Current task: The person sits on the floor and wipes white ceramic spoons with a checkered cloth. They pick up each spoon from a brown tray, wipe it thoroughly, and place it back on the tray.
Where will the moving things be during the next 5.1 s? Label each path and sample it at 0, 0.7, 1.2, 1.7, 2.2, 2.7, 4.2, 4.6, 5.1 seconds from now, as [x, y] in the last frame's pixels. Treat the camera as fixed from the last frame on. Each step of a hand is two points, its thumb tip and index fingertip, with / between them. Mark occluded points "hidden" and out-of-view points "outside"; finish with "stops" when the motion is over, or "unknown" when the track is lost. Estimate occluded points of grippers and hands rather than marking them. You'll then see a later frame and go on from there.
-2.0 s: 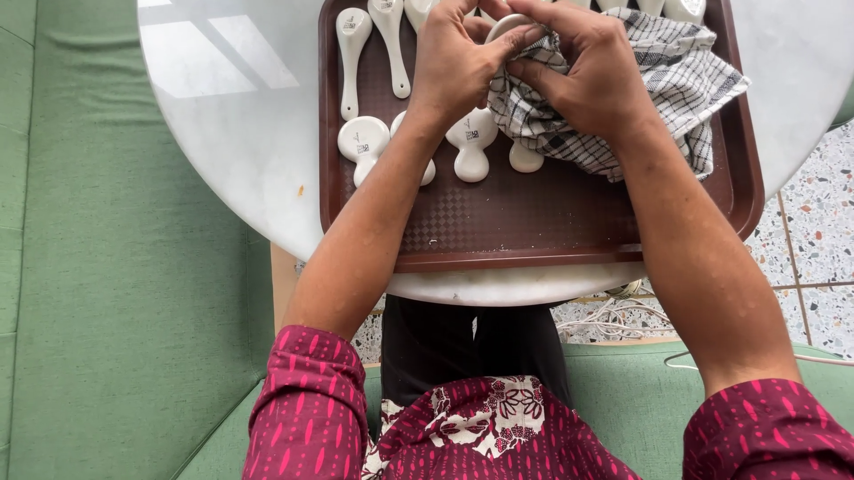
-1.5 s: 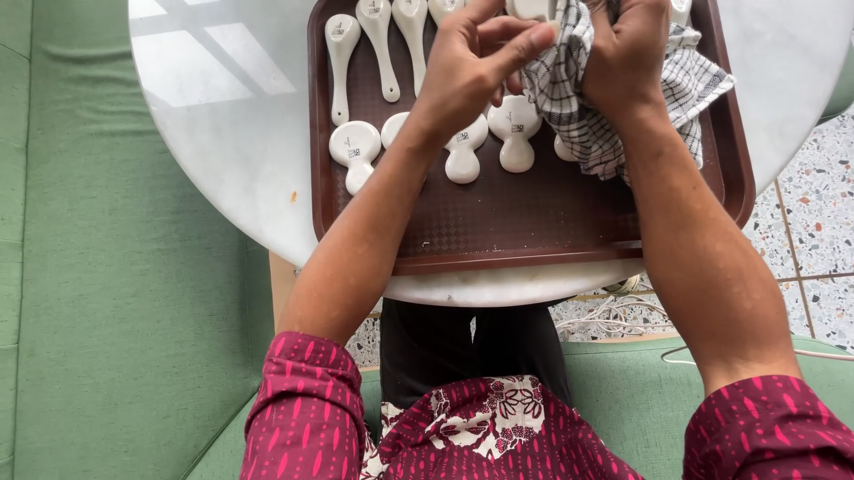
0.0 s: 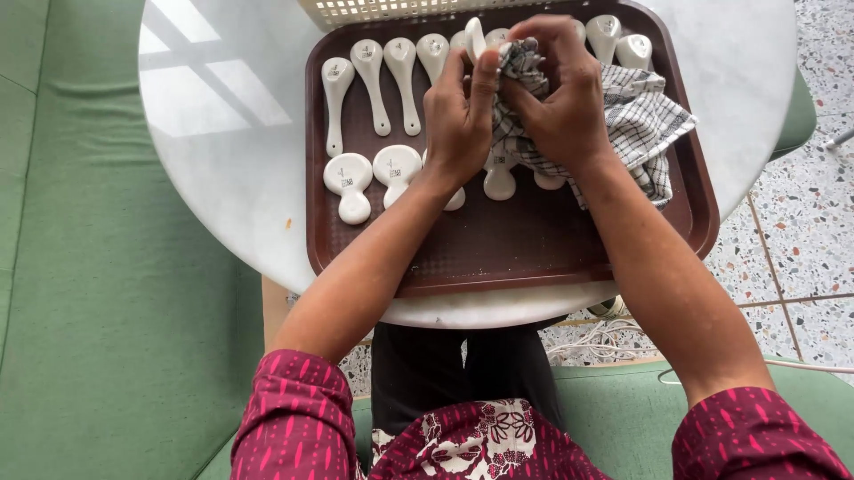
white ceramic spoon rest: [476, 43] [463, 74] [485, 77] [471, 83] [491, 92] [464, 50] [462, 70] [481, 56] [453, 71]
checkered cloth: [607, 120] [604, 122] [604, 123] [600, 123] [602, 124] [598, 121] [587, 129] stops
left hand: [488, 63]/[493, 85] [488, 63]/[480, 64] [527, 85]/[487, 18] [473, 38]/[497, 54] [491, 42]/[516, 58] [490, 53]/[445, 10] [440, 65]/[479, 48] [474, 62]/[504, 36] [416, 40]/[492, 36]
right hand: [492, 74]/[524, 28] [481, 95]/[472, 61] [505, 101]/[502, 78] [472, 95]/[493, 89] [473, 103]/[510, 122] [486, 87]/[503, 46] [470, 112]/[474, 103] [510, 55]/[517, 48] [531, 63]/[499, 27]

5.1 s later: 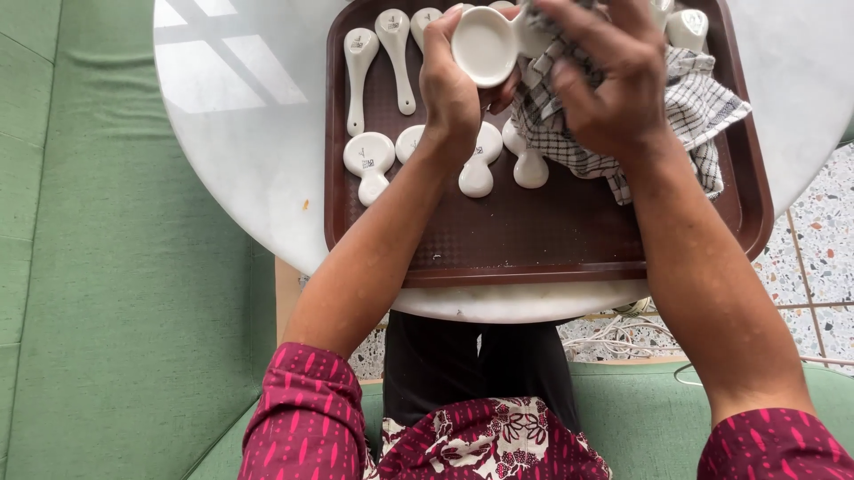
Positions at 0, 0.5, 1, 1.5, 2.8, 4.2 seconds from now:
white ceramic spoon rest: [491, 44] [497, 58] [475, 51] [445, 27] [504, 69] [511, 29]
checkered cloth: [638, 107] [644, 114] [640, 109] [618, 109] [629, 113] [654, 108]
left hand: [452, 7]/[537, 5] [469, 22]/[536, 36] [433, 22]/[491, 26] [401, 10]/[445, 25] [480, 6]/[537, 63] [533, 26]/[531, 42]
right hand: [581, 36]/outside [527, 42]/[519, 48] [531, 46]/[512, 36] [573, 10]/[590, 8] [544, 58]/[554, 43] [543, 48]/[569, 8]

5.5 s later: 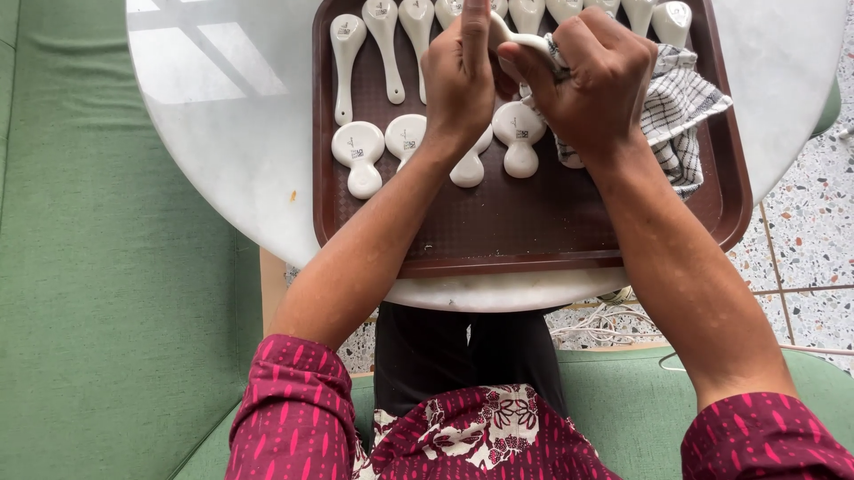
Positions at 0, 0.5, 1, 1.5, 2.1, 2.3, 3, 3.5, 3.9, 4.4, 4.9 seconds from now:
white ceramic spoon rest: [518, 39] [506, 21] [493, 41] [509, 40] [492, 66] [484, 67] [501, 70] [489, 68] [520, 47] [448, 36] [454, 43]
checkered cloth: [650, 107] [642, 97] [639, 98] [643, 102] [633, 97] [629, 94] [630, 103] [633, 102] [641, 97] [629, 102] [603, 98]
left hand: outside/[506, 62] [503, 6]/[514, 49] [483, 5]/[487, 64] [472, 4]/[505, 29] [463, 3]/[501, 26] [461, 1]/[507, 26] [471, 9]/[481, 44] [450, 17]/[464, 48] [506, 24]/[522, 41] [420, 17]/[446, 38] [418, 14]/[430, 32]
right hand: [503, 48]/[577, 74] [510, 35]/[519, 16] [517, 46]/[502, 36] [501, 48]/[532, 27] [518, 68]/outside [480, 83]/outside [528, 17]/[541, 22] [483, 108]/[493, 18] [505, 96]/[525, 76] [482, 60]/[478, 46] outside/[559, 14]

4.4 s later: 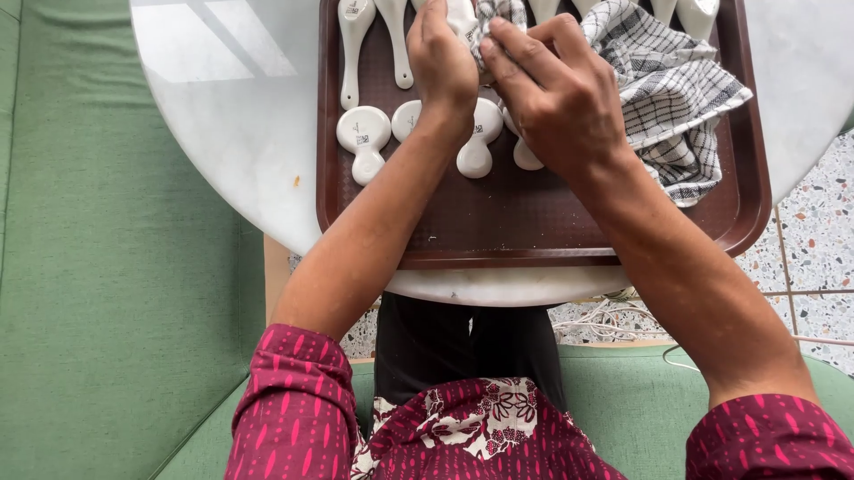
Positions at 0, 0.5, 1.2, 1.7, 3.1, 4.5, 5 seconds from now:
white ceramic spoon rest: [462, 19] [468, 26] [492, 59] [465, 90] [493, 51] [534, 71] [523, 37]
checkered cloth: [651, 93] [623, 88] [652, 86] [628, 96] [609, 80] [637, 117] [633, 85]
left hand: outside/[460, 20] outside/[443, 14] outside outside/[489, 76] outside/[472, 34] outside/[544, 67] outside/[522, 35]
right hand: [497, 45]/[494, 30] outside [482, 105]/outside [506, 79]/[502, 11] outside [562, 18]/[596, 86] outside

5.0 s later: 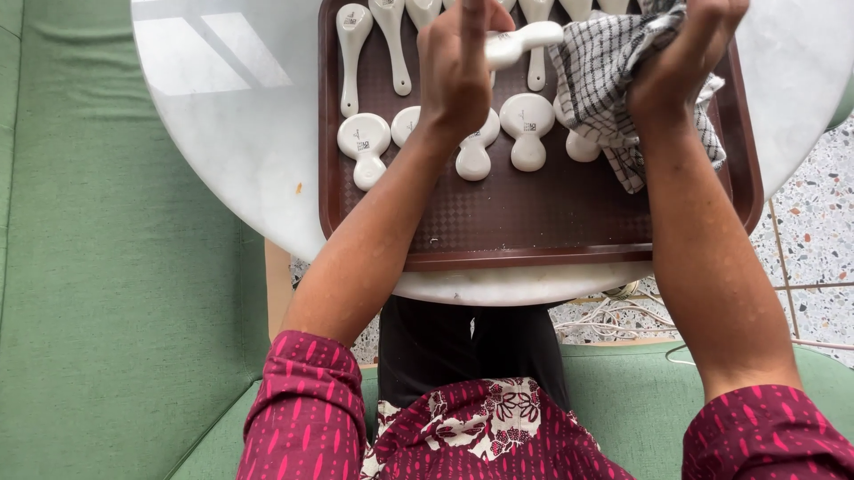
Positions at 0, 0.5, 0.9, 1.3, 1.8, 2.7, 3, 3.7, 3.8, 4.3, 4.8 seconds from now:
white ceramic spoon rest: [514, 45] [514, 48] [477, 45] [518, 61] [564, 58] [558, 45] [577, 46] [530, 38] [515, 41] [488, 62] [510, 21]
checkered cloth: [622, 88] [630, 87] [641, 85] [644, 98] [626, 116] [615, 122] [606, 115] [613, 93] [609, 91] [617, 124] [627, 120]
left hand: outside/[513, 43] [493, 10]/[496, 56] outside [505, 16]/[497, 9] [596, 75]/[572, 77] [575, 75]/[570, 50] [587, 86]/[580, 45] [488, 20]/[523, 32] [472, 6]/[515, 26] outside/[496, 73] outside/[508, 24]

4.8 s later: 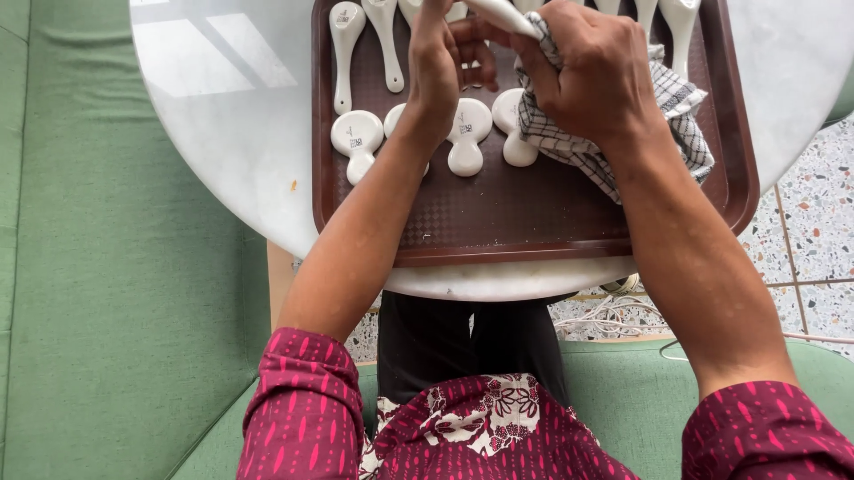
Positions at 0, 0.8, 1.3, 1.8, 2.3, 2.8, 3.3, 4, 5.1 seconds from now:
white ceramic spoon rest: [502, 15] [469, 11] [470, 27] [471, 29] [472, 52] [490, 50] [511, 44] [492, 65] [487, 56]
checkered cloth: [622, 112] [618, 115] [613, 92] [621, 89] [605, 105] [582, 108] [587, 103] [628, 82] [613, 82]
left hand: outside/[500, 18] outside outside/[501, 10] outside/[450, 50] outside/[448, 39] outside/[496, 26] outside/[503, 53] outside/[490, 42] outside/[474, 17]
right hand: [518, 39]/[541, 45] [502, 44]/[558, 68] [512, 30]/outside [484, 46]/[475, 5] [505, 44]/[485, 19] [525, 42]/[520, 27] outside/[536, 17] [538, 11]/outside [512, 87]/[494, 5]

